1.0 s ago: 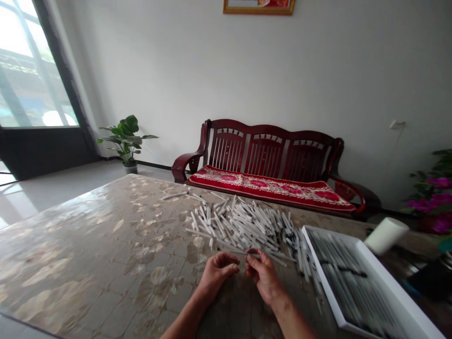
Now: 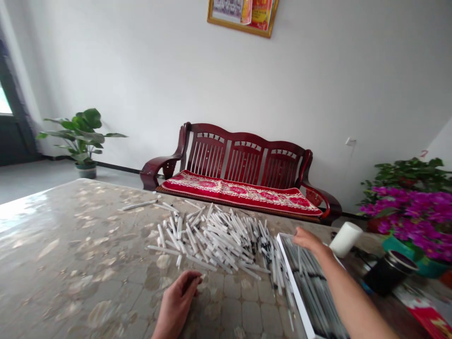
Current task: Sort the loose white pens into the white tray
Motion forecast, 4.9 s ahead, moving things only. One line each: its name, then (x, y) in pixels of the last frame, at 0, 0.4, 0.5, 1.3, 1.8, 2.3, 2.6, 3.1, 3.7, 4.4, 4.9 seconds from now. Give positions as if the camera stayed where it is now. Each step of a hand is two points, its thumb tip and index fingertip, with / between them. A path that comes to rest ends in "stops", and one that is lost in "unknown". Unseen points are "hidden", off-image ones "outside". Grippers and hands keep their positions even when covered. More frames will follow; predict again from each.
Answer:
white pen: hidden hidden hidden hidden (190, 269) (185, 264) (180, 265) (177, 266) (180, 265) (194, 267) (194, 267)
thin pen refill: hidden hidden hidden hidden hidden hidden (232, 266) (220, 274) (219, 275) hidden hidden
left hand: (201, 278)/(201, 279) (196, 275)/(197, 276) (199, 277)/(200, 278) (207, 284)/(209, 289) (202, 271)/(204, 278) (192, 265)/(194, 267) (189, 262)/(190, 265) (185, 261)/(185, 266) (191, 261)/(189, 265) (204, 267)/(201, 269) (203, 265)/(199, 267)

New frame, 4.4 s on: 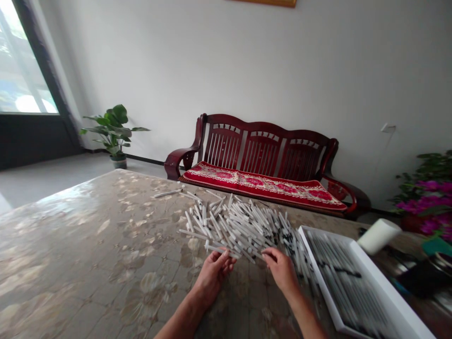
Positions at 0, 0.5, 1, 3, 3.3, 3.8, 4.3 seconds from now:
white pen: (222, 251) (222, 252) (223, 254) (228, 260) (228, 258) (242, 281) (222, 248)
left hand: (231, 252)/(228, 253) (230, 251)/(226, 252) (231, 252)/(228, 253) (233, 256)/(231, 258) (236, 260)/(234, 261) (244, 273)/(247, 293) (228, 248)/(228, 247)
right hand: (261, 253)/(258, 257) (256, 255)/(251, 256) (243, 258)/(242, 262) (242, 252)/(242, 269) (242, 251)/(241, 268) (248, 249)/(258, 263) (292, 244)/(288, 244)

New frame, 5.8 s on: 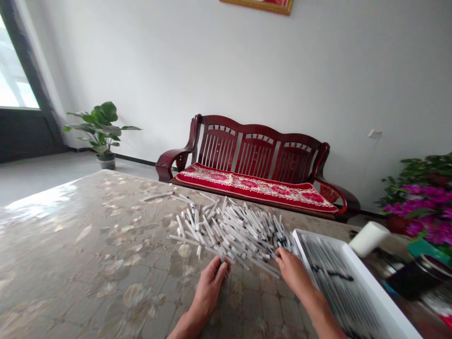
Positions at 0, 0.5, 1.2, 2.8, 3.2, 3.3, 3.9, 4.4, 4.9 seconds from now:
white pen: (219, 255) (219, 258) (223, 260) (340, 251) hidden hidden hidden hidden hidden
left hand: (229, 263)/(230, 270) (219, 254)/(218, 255) (223, 258)/(221, 259) (217, 257)/(211, 252) unknown
right hand: (278, 258)/(274, 258) (246, 274)/(239, 270) (243, 267)/(237, 263) (337, 236)/(335, 243) (347, 248)/(348, 253) (346, 249)/(348, 253) (346, 254)/(344, 256) (274, 248)/(271, 246) (273, 255)/(269, 254)

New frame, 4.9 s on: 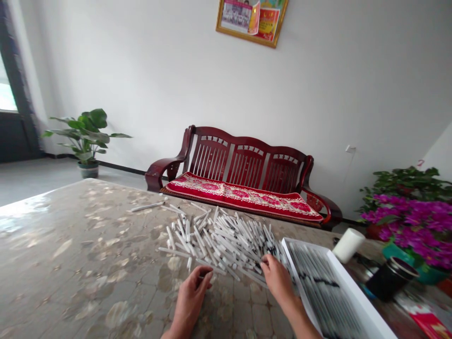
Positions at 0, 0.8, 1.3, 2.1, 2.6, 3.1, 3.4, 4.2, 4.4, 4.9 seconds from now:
white pen: (205, 270) (201, 267) (202, 266) (195, 260) (196, 262) (197, 262) (201, 264) (211, 269) (206, 263) (207, 264)
thin pen refill: hidden hidden hidden (246, 275) (237, 278) (237, 278) (239, 280) hidden hidden hidden
left hand: (213, 273)/(213, 273) (210, 266)/(211, 268) (210, 265)/(210, 265) (201, 258)/(199, 261) (205, 256)/(203, 262) (207, 258)/(203, 263) (209, 259)/(205, 263) (213, 268)/(214, 268) (208, 265)/(209, 263) (211, 263)/(210, 262)
right hand: (263, 264)/(259, 264) (265, 267)/(265, 270) (263, 263)/(264, 271) (256, 278)/(257, 288) (250, 283)/(251, 294) (252, 279)/(253, 288) (255, 282)/(255, 289) (237, 272)/(237, 279) (268, 256)/(263, 253) (265, 258)/(262, 259)

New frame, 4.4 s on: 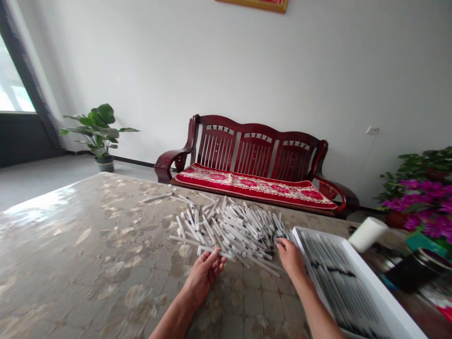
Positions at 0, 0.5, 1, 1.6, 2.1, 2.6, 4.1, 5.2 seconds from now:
white pen: (215, 251) (216, 252) (215, 252) (216, 253) (217, 254) (218, 255) (222, 257) (222, 260)
left hand: (218, 253)/(218, 251) (220, 252)/(219, 250) (220, 251)/(218, 251) (223, 251)/(220, 253) (223, 253)/(220, 253) (223, 253)/(221, 254) (226, 256)/(225, 258) (230, 262)/(228, 261)
right hand: (278, 245)/(273, 242) (275, 247)/(272, 248) (244, 258)/(242, 258) (237, 259)/(236, 259) (236, 257)/(237, 255) (236, 257)/(236, 260) (241, 260)/(238, 271) (241, 256)/(241, 275)

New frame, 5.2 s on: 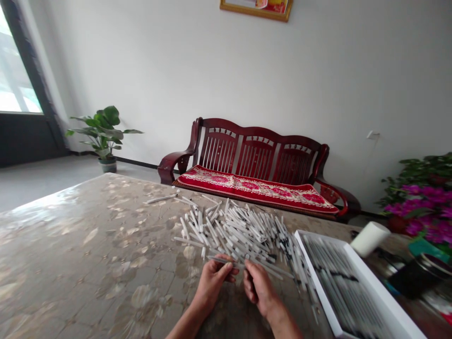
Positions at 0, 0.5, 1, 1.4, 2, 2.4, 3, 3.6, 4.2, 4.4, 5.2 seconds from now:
white pen: (227, 262) (237, 291) (221, 254) (220, 253) (223, 255) (226, 256) (228, 263) (226, 258) (225, 259) (225, 259) (230, 259)
left hand: (235, 264)/(232, 262) (241, 277)/(240, 294) (228, 255)/(226, 254) (228, 255)/(226, 253) (228, 256)/(225, 254) (228, 254)/(227, 257) (235, 261)/(234, 265) (224, 252)/(222, 251) (225, 252)/(223, 257) (225, 254)/(224, 258) (236, 264)/(234, 256)
right hand: (245, 258)/(246, 277) (247, 256)/(250, 273) (284, 245)/(280, 242) (279, 242)/(276, 240) (245, 255)/(247, 257) (246, 256)/(247, 256) (236, 262)/(239, 264) (241, 264)/(243, 267) (235, 263)/(237, 265) (234, 263)/(236, 264) (244, 258)/(242, 260)

